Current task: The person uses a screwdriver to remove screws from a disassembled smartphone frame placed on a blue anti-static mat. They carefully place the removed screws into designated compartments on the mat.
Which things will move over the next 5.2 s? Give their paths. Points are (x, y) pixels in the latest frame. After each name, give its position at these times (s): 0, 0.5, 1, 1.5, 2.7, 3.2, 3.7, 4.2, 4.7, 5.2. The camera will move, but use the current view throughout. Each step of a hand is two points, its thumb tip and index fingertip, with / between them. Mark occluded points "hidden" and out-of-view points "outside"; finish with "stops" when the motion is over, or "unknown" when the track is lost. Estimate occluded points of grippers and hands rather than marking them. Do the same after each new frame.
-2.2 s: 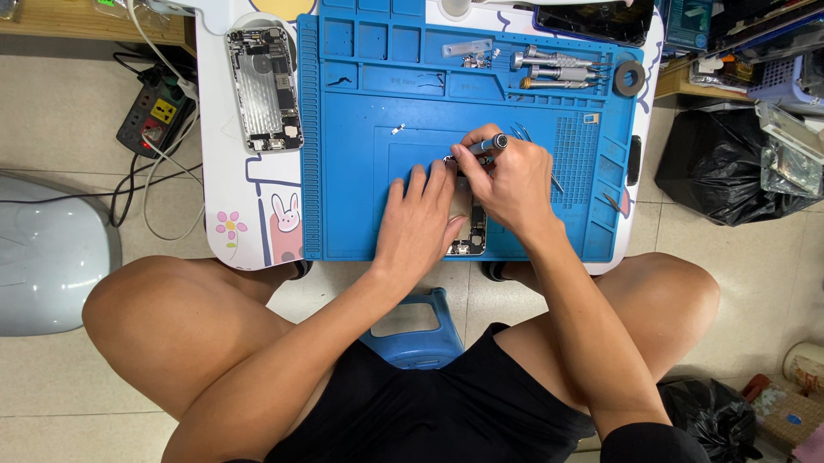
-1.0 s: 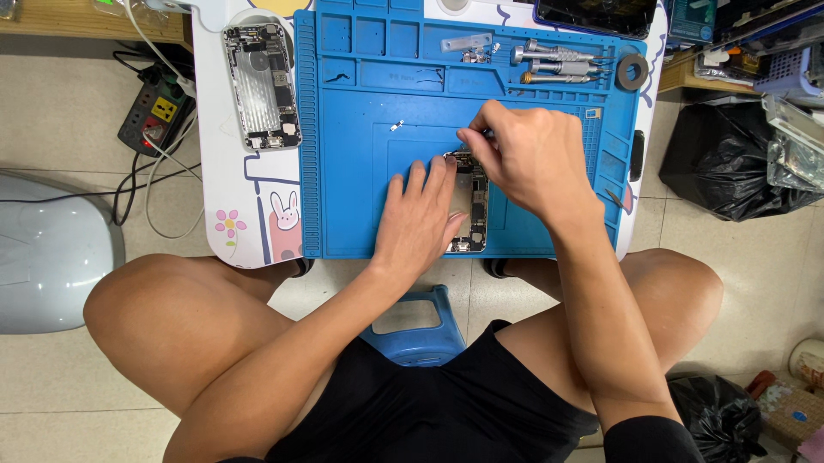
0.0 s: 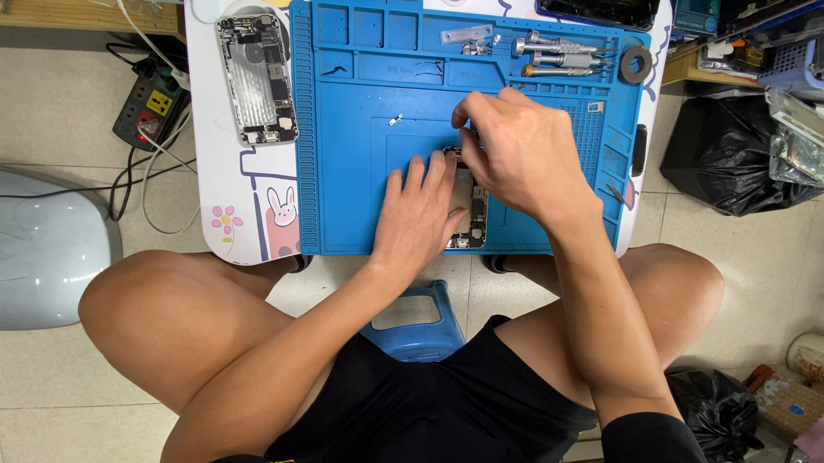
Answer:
right hand: (463, 127)/(467, 123) (460, 128)/(460, 129) (463, 126)/(472, 137) (475, 146)/(484, 138) (467, 142)/(464, 128) (471, 139)/(472, 140) (454, 144)/(481, 138) (452, 139)/(496, 144) (457, 142)/(482, 144) (456, 137)/(481, 143)

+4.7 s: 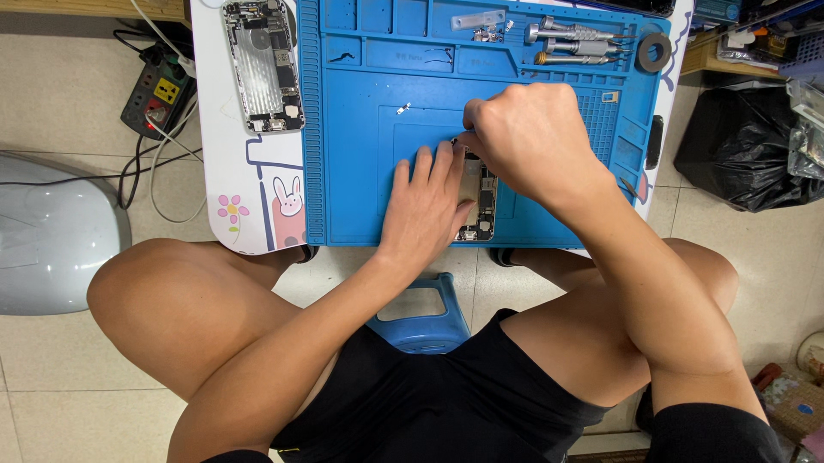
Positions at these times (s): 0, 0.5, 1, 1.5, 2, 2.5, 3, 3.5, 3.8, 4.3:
blue precision screwdriver: hidden hidden (492, 126) (572, 130) (533, 110) (541, 105) (546, 109) (545, 111) (569, 98) (590, 114)
left hand: (473, 201)/(457, 144) (474, 202)/(458, 143) (473, 203)/(456, 145) (476, 206)/(463, 148) (474, 205)/(457, 145) (372, 80)/(365, 73) (376, 82)/(369, 82) (355, 86)/(366, 83) (389, 65)/(382, 63) (464, 114)/(485, 117)
right hand: (468, 131)/(494, 134) (467, 126)/(493, 132) (475, 130)/(493, 127) (550, 120)/(563, 121) (532, 102)/(525, 102) (560, 88)/(539, 95) (561, 95)/(542, 100) (557, 98)/(541, 101) (605, 82)/(560, 90) (603, 103)/(582, 104)

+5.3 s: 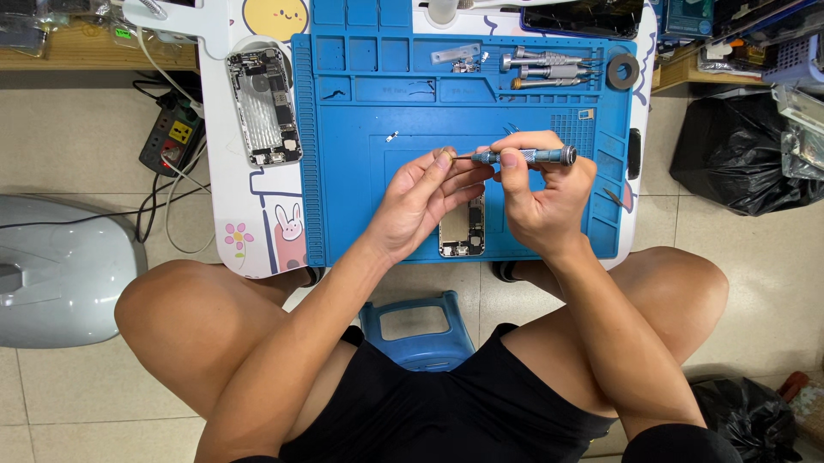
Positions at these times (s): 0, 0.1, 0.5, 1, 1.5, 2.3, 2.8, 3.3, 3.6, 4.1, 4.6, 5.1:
blue precision screwdriver: (518, 156) (517, 156) (520, 152) (519, 150) (513, 154) (512, 154) (513, 152) (512, 153) (513, 153) (498, 150) (477, 155) (473, 156)
left hand: (448, 156)/(460, 158) (447, 157)/(459, 159) (444, 157)/(457, 155) (444, 157)/(459, 154) (447, 158)/(460, 154) (447, 158)/(462, 156) (444, 157)/(462, 147) (447, 159)/(459, 154) (446, 156)/(461, 143) (447, 191)/(430, 164) stops
right hand: (509, 147)/(497, 149) (508, 147)/(496, 149) (510, 143)/(496, 146) (513, 139)/(498, 143) (506, 144)/(496, 147) (507, 145)/(495, 148) (506, 143)/(496, 144) (506, 144)/(496, 147) (505, 144)/(495, 147) (491, 139)/(485, 144) (465, 151)/(462, 155) (461, 152)/(460, 155)

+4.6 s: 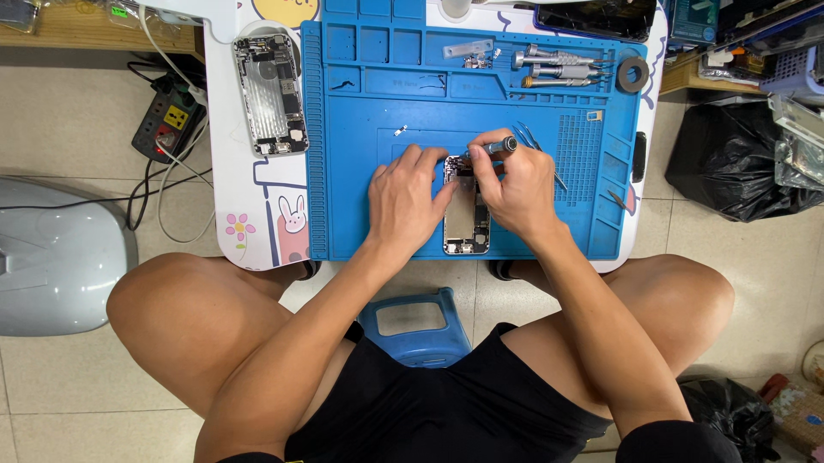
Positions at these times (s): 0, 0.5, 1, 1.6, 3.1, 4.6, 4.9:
blue precision screwdriver: (489, 150) (485, 151) (483, 150) (479, 145) (467, 149) hidden hidden
right hand: (478, 145)/(474, 149) (473, 147)/(472, 149) (471, 146)/(470, 151) (462, 144)/(460, 140) (466, 153)/(472, 152) (461, 154)/(467, 148) (465, 152)/(470, 154)

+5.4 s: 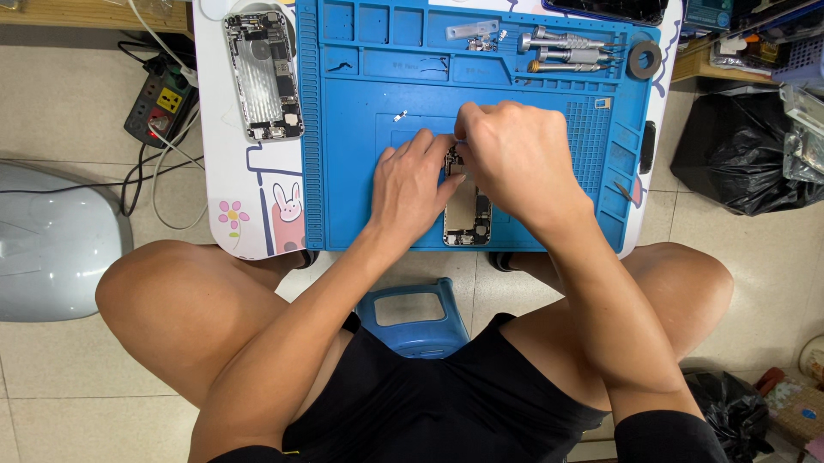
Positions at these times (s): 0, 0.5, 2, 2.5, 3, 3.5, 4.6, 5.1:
blue precision screwdriver: hidden (464, 138) (469, 141) hidden hidden hidden (530, 129) (548, 136)
open smartphone frame: (466, 195) (466, 195) (466, 195) (466, 195) (466, 195) (466, 195) (464, 189) (436, 179)
left hand: (459, 177)/(452, 146) (460, 178)/(453, 140) (458, 179)/(447, 144) (458, 180)/(447, 146) (457, 180)/(447, 145) (456, 178)/(446, 145) (441, 177)/(436, 171) (428, 159)/(435, 153)
right hand: (473, 141)/(476, 135) (473, 147)/(480, 138) (476, 147)/(477, 137) (468, 150)/(478, 142) (472, 146)/(478, 141) (475, 140)/(480, 141) (515, 124)/(513, 120) (535, 134)/(543, 124)

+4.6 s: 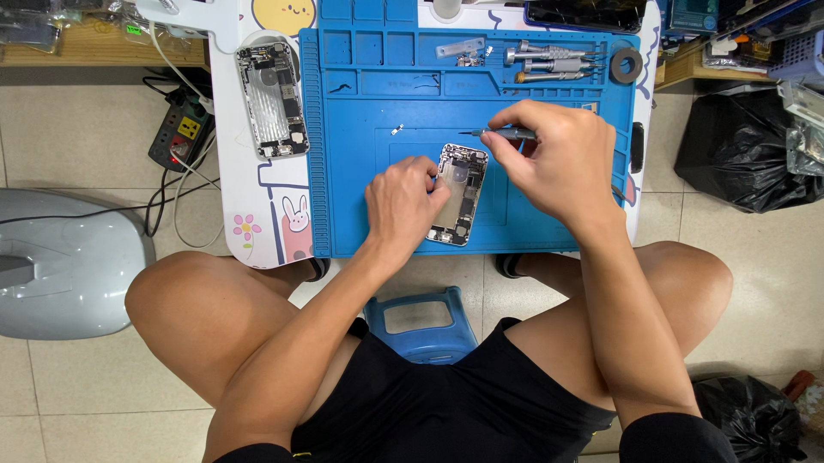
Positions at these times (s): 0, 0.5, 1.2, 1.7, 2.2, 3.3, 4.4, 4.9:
blue precision screwdriver: (510, 134) (528, 140) (527, 143) (523, 145) (519, 144) (520, 139) (570, 126) (563, 156)
open smartphone frame: (457, 194) (431, 186) stops
left hand: (436, 184)/(431, 179) (423, 168)/(429, 162) (438, 166)/(438, 164) (432, 167)/(448, 161) (426, 171)/(446, 161) (386, 109)/(378, 108) (455, 151)/(458, 157) (475, 167)/(489, 172)
right hand: (496, 130)/(494, 127) (516, 139)/(522, 129) (516, 140)/(517, 133) (512, 142)/(514, 135) (508, 143)/(509, 137) (507, 137)/(510, 137) (551, 120)/(559, 124) (546, 152)/(548, 146)

